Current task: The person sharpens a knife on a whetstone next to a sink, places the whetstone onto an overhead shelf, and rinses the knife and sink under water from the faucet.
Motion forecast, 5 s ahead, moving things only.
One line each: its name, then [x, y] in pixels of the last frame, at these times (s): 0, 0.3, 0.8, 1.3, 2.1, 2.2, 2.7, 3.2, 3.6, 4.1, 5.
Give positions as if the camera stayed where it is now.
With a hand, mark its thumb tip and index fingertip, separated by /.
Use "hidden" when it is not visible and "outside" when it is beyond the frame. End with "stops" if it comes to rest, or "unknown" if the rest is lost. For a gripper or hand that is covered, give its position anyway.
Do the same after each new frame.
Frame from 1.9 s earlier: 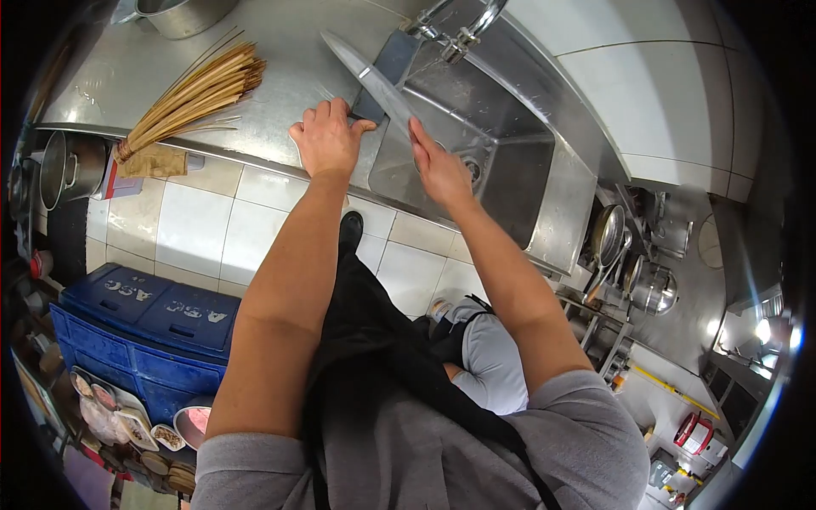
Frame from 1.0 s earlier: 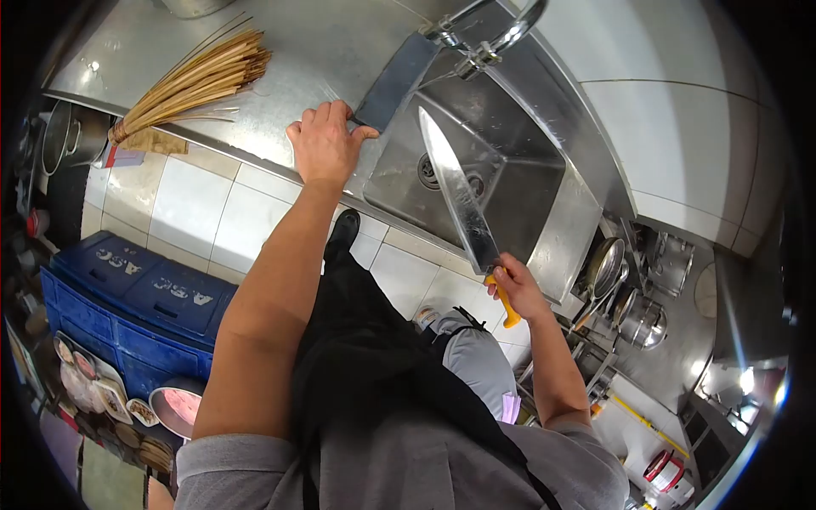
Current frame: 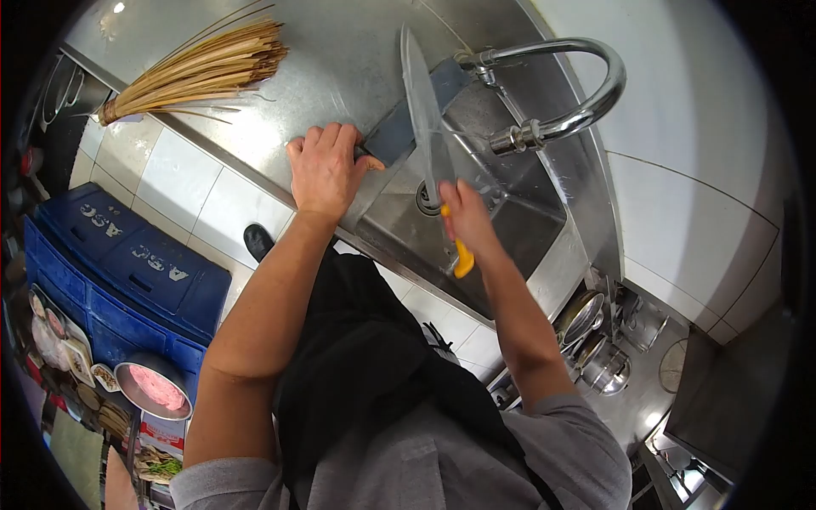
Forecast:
long knife with yellow handle: [435, 150] [435, 78] [402, 172] [425, 239] [472, 254] [481, 247] [499, 248] [526, 265] [516, 266] [509, 266] [520, 278]
dark blue-grey whetstone: [411, 115] [402, 125] [428, 115] stops
left hand: [375, 163]/[355, 141] [378, 162]/[354, 143] [334, 148]/[325, 113] [394, 216]/[411, 157] [492, 233]/[496, 204] [507, 233]/[509, 220] [534, 224]/[523, 221] [535, 205]/[526, 200] [535, 205]/[527, 199] [526, 200]/[520, 199] [532, 250]/[525, 242]
right hand: [442, 184]/[445, 201] [444, 108]/[456, 114] [417, 251]/[432, 214] [430, 304]/[451, 282] [472, 313]/[487, 289] [480, 308]/[490, 286] [491, 302]/[491, 284] [508, 320]/[528, 304] [502, 322]/[521, 306] [498, 323]/[517, 307] [506, 324]/[529, 309]

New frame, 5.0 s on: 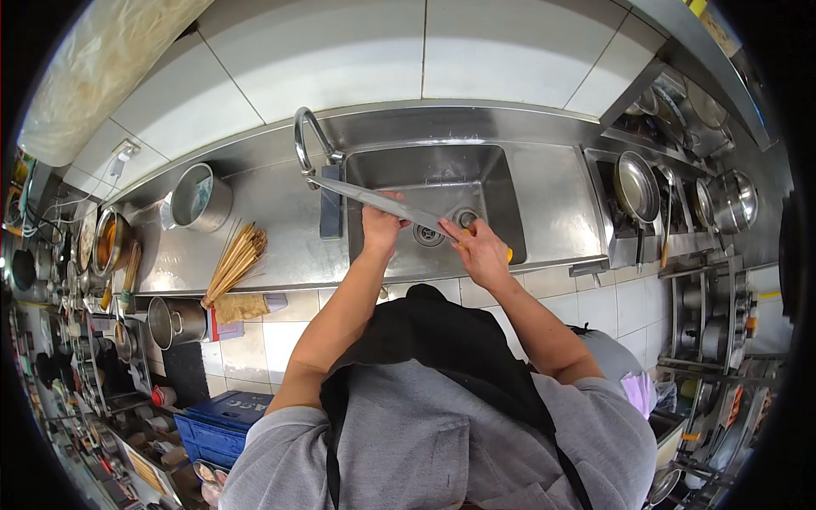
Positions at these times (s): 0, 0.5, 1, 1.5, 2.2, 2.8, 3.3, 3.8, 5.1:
long knife with yellow handle: [408, 213] [409, 209] [395, 211] [389, 212] [438, 208] [433, 210] [459, 217] [455, 217] [465, 222]
dark blue-grey whetstone: [330, 203] [330, 203] [330, 203] [330, 203] [330, 203] [330, 203] [327, 194] [276, 213] [319, 202]
chrome gooseneck faucet: [302, 119] [302, 119] [302, 119] [302, 119] [303, 121] [322, 109] stops
left hand: [401, 194]/[398, 195] [396, 195]/[396, 195] [408, 207]/[408, 207] [410, 209]/[410, 211] [318, 189]/[315, 180] [366, 180]/[346, 155] [337, 227]/[306, 205] [279, 225]/[263, 176] [318, 220]/[303, 188]
right hand: [456, 245]/[443, 221] [454, 243]/[441, 217] [445, 244]/[431, 218] [436, 245]/[422, 220] [474, 254]/[470, 228] [475, 256]/[470, 232] [488, 264]/[486, 237] stops

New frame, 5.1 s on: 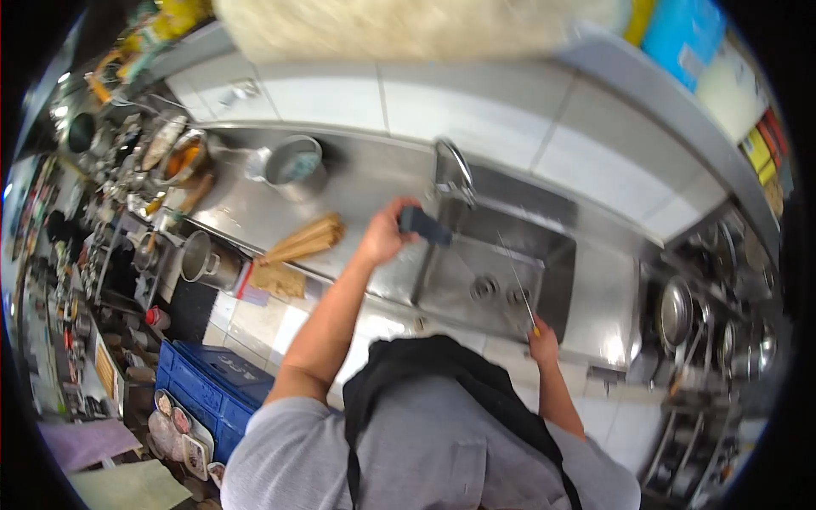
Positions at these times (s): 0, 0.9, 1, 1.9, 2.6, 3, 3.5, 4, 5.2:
dark blue-grey whetstone: [425, 226] [93, 79] [125, 47] [184, 11] [202, 13] [198, 21] hidden hidden hidden
left hand: [415, 240]/[415, 208] [63, 128]/[54, 122] [94, 75]/[83, 74] [170, 17]/[161, 12] [195, 25]/[179, 14] outside [458, 203]/[449, 189] [467, 231]/[468, 220] [333, 231]/[331, 221]

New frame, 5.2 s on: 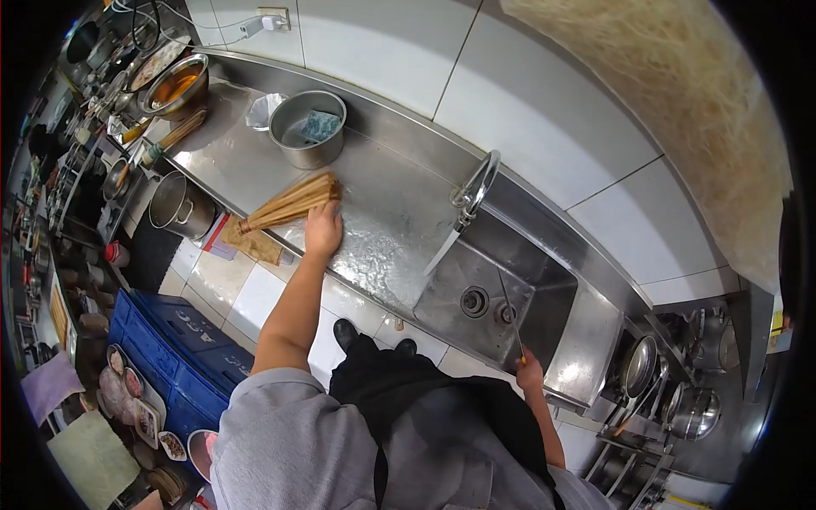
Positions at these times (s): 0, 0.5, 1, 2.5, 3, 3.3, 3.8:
long knife with yellow handle: [513, 321] [514, 320] [517, 323] [497, 318] [491, 337] [477, 326] [479, 334]
left hand: [341, 217]/[340, 204] [403, 218]/[395, 194] [476, 286]/[483, 267] [433, 196]/[431, 184] [405, 184]/[397, 163] [462, 244]/[461, 222] [396, 171]/[392, 152]
right hand: [516, 360]/[523, 343] [517, 360]/[523, 344] [519, 360]/[525, 345] [489, 322]/[493, 318] [481, 358]/[484, 353] [467, 346]/[472, 342] [467, 354]/[471, 346]

